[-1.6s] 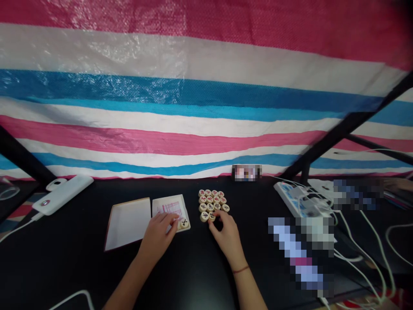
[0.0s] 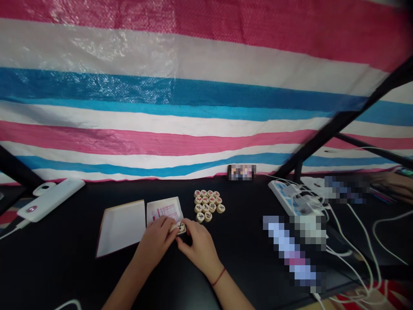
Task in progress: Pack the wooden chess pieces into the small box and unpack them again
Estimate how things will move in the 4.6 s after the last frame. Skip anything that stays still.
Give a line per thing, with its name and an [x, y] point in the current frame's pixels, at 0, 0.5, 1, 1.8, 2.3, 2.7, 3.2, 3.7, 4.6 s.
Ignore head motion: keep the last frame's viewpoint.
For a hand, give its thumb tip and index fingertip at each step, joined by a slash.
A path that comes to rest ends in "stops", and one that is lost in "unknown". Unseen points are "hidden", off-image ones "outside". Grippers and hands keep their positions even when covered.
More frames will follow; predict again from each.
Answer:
round wooden chess piece: [181, 226] [183, 228] [221, 217] [218, 216] [216, 216] [215, 216] hidden hidden hidden
round wooden chess piece: hidden [172, 228] [161, 213] [162, 214] [180, 226] [186, 232] [217, 217] stops
left hand: [177, 228]/[177, 229] [180, 228]/[180, 226] [166, 216]/[164, 208] [168, 217]/[166, 206] [180, 231]/[184, 217] [183, 236]/[190, 220] [178, 229]/[184, 218] stops
right hand: [181, 236]/[180, 224] [185, 232]/[183, 224] [221, 220]/[221, 214] [218, 219]/[219, 214] [202, 227]/[202, 221] [187, 237]/[185, 230] [218, 219]/[219, 214] [216, 220]/[216, 214] [216, 220]/[215, 215]

